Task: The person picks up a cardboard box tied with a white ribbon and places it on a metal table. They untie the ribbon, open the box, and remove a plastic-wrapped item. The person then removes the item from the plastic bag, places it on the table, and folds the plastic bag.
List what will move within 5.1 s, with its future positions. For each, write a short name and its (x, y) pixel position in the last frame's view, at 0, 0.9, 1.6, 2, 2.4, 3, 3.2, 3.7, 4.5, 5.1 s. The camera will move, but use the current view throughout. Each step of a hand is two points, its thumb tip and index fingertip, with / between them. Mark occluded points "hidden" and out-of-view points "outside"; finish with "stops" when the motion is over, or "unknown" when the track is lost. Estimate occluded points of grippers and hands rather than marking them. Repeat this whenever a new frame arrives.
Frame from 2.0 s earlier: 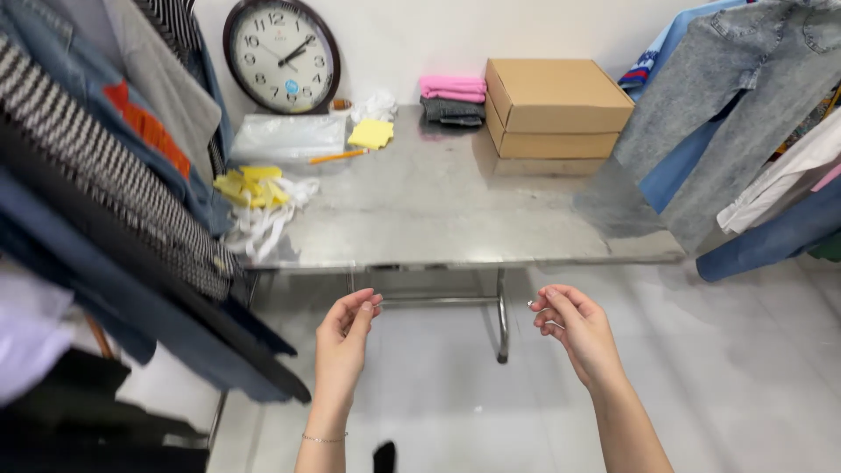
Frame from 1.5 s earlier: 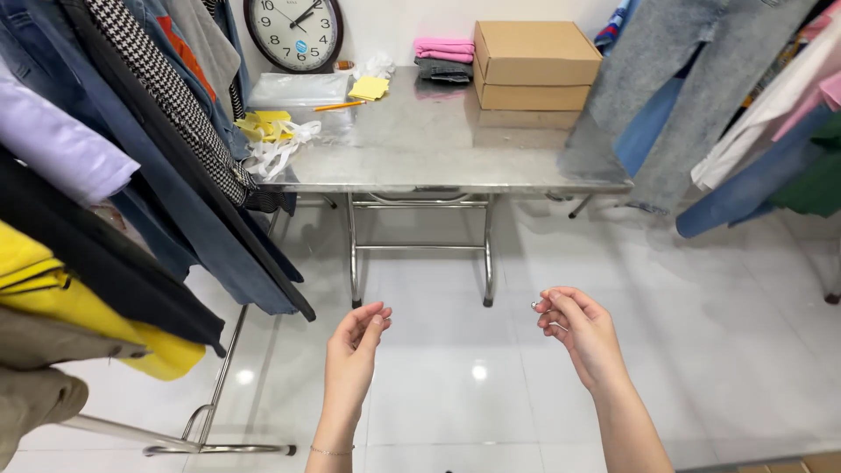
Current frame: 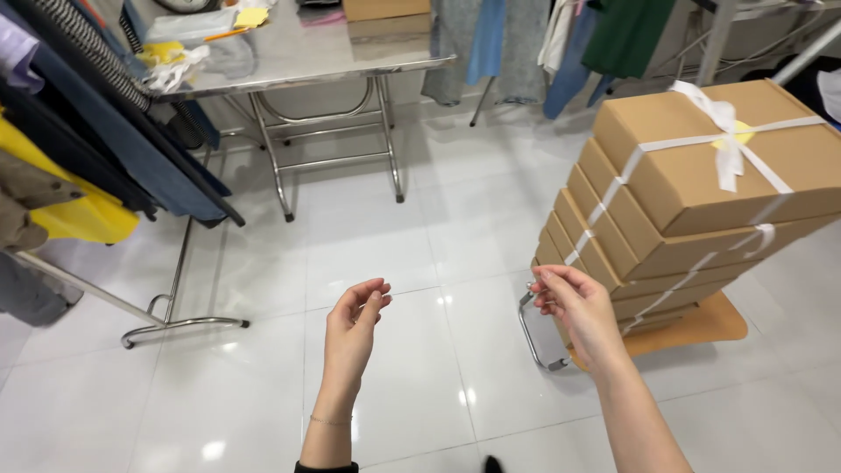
flat cardboard box with hinged lid: (723, 155) (723, 155) (732, 143) (682, 150) (515, 190) (342, 115) (294, 89) (259, 48) (278, 35) (278, 35)
white ribbon: (727, 138) (727, 138) (734, 122) (681, 130) (501, 172) (323, 95) (273, 72) (245, 32) (270, 24) (274, 32)
yellow paper note: (736, 134) (736, 134) (736, 134) (736, 134) (736, 134) (736, 134) (736, 134) (736, 134) (736, 134) (276, 26)
left hand: (375, 295)/(384, 284) (660, 211)/(632, 209) (688, 174)/(663, 187) (642, 225)/(625, 226) (473, 297)/(465, 295) (271, 177)/(278, 183) (225, 146)/(233, 154) (184, 64)/(189, 78) (219, 45)/(225, 51) (270, 40)/(265, 36)
right hand: (546, 275)/(534, 274) outside/(830, 199) outside/(827, 159) (799, 152)/(795, 155) (617, 163)/(614, 167) (433, 96)/(432, 103) (379, 69)/(378, 75) (334, 51)/(343, 60) (331, 47)/(333, 50) (287, 29)/(289, 28)

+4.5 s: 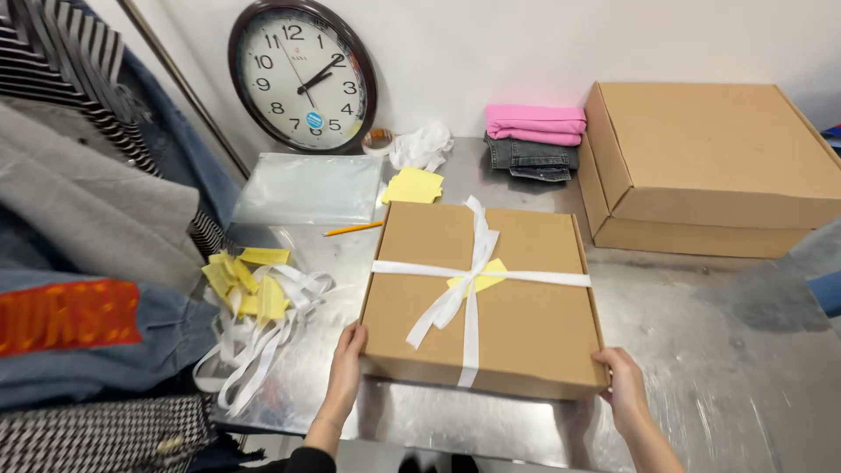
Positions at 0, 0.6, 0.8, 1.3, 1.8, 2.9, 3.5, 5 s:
yellow paper note: (481, 276) (489, 307) (498, 310) (472, 228) (308, 269) (261, 271) (240, 271) (240, 271)
left hand: (362, 328)/(368, 322) (459, 292)/(450, 279) (461, 291)/(450, 277) (399, 234)/(398, 233) (233, 242)/(250, 242) (210, 262)/(230, 265) (381, 280)/(384, 278) (368, 169)/(371, 166)
right hand: (597, 357)/(598, 360) (499, 274)/(500, 265) (504, 279)/(507, 273) (480, 209)/(477, 195) (300, 258)/(300, 250) (256, 262)/(259, 275) (446, 265)/(446, 265) (539, 255)/(548, 253)

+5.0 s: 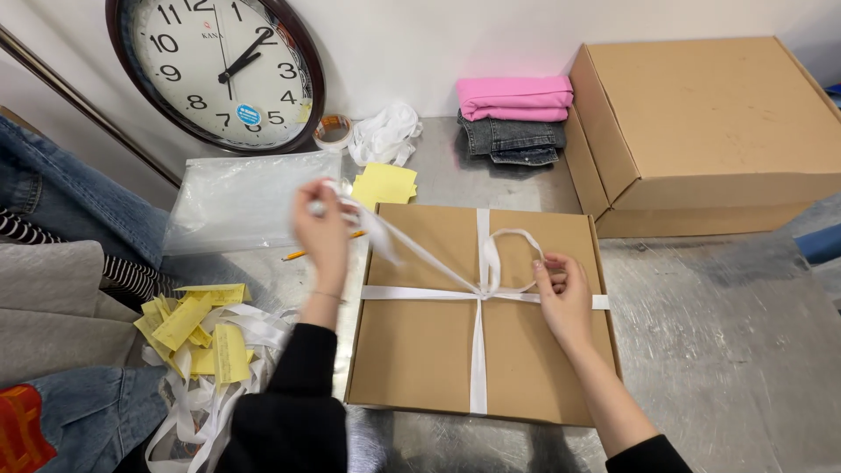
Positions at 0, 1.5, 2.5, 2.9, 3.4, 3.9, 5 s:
white ribbon: (478, 292) (477, 294) (501, 300) (505, 305) (507, 302) (486, 299) (493, 285)
left hand: (325, 189)/(327, 184) (471, 299)/(469, 294) (483, 298)/(481, 296) (499, 303)/(496, 301) (499, 301)/(496, 302) (483, 297)/(479, 295) (468, 276)/(458, 275)
right hand: (539, 264)/(548, 258) (489, 301)/(485, 296) (516, 305)/(517, 296) (518, 301)/(521, 281) (520, 298)/(522, 294) (494, 302)/(493, 297) (521, 293)/(520, 291)

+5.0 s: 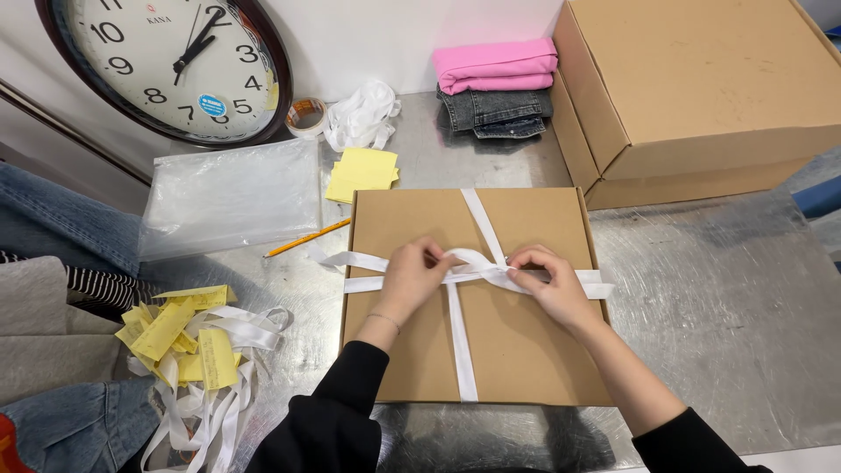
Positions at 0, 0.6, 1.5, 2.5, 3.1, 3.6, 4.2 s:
white ribbon: (480, 269) (491, 277) (465, 281) (463, 296) (544, 204) (558, 198) (597, 232)
left hand: (454, 261)/(444, 261) (299, 249)/(284, 245) (188, 310)/(189, 298) (450, 295)/(445, 269) (531, 153)/(567, 161) (532, 219)/(563, 213) (507, 244)/(533, 307)
right hand: (510, 274)/(509, 273) (668, 241)/(715, 229) (546, 62)/(556, 57) (476, 289)/(483, 286) (495, 260)/(478, 214) (508, 181)/(525, 259) outside/(739, 83)

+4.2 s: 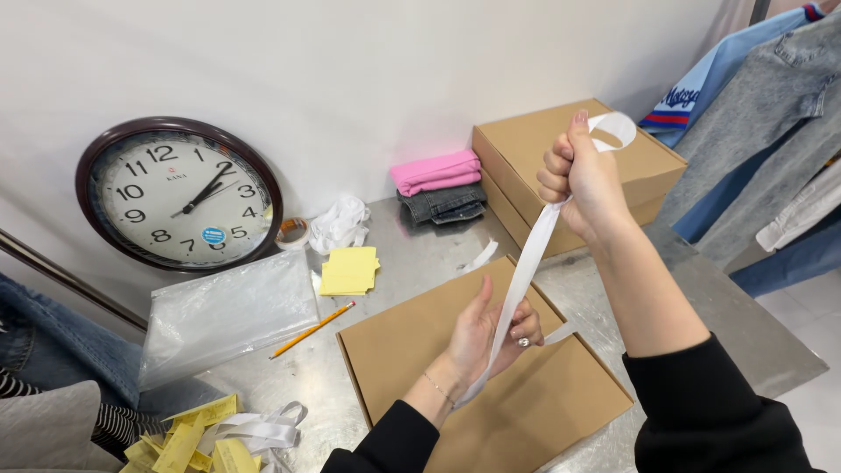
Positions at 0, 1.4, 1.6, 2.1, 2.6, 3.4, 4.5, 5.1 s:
white ribbon: (536, 250) (513, 226) (468, 209) (430, 222) (495, 238) (407, 294) (364, 245) (350, 200)
left hand: (483, 277)/(513, 319) (499, 147)/(513, 172) (407, 74)/(393, 79) (151, 154)/(173, 167) (531, 238)/(542, 224) (424, 211)/(453, 230) (397, 255)/(394, 261) (373, 165)/(362, 180)
right hand: (578, 110)/(573, 155) (452, 325)/(445, 286) (487, 295)/(490, 320) (616, 243)/(604, 273) (465, 108)/(448, 126) (431, 302)/(454, 211) (359, 198)/(361, 231) (361, 217)/(361, 221)

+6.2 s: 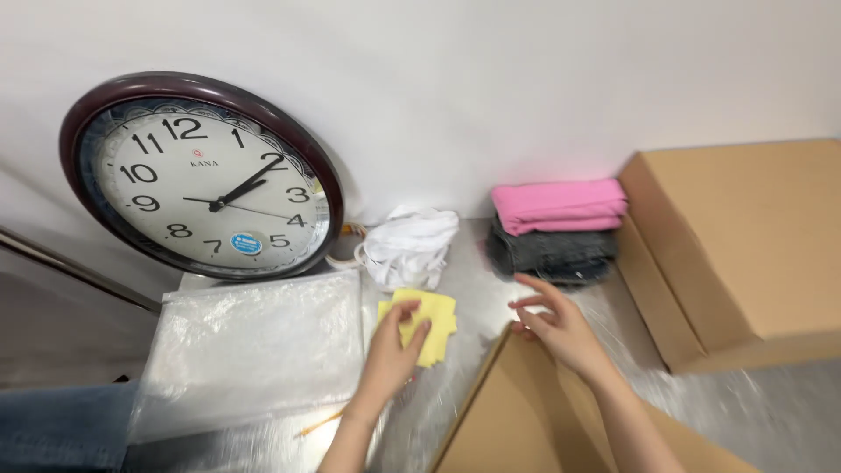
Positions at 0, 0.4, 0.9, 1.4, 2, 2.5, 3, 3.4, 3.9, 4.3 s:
flat cardboard box with hinged lid: (565, 427) (562, 465) (527, 458) (530, 472) outside outside (513, 416) (480, 368) (476, 374) (476, 374)
left hand: (425, 323)/(418, 305) (427, 466)/(425, 446) outside outside outside unknown
right hand: (521, 310)/(516, 280) outside outside outside outside outside outside/(664, 472) outside/(643, 438) outside/(690, 453) (556, 463)/(529, 418)

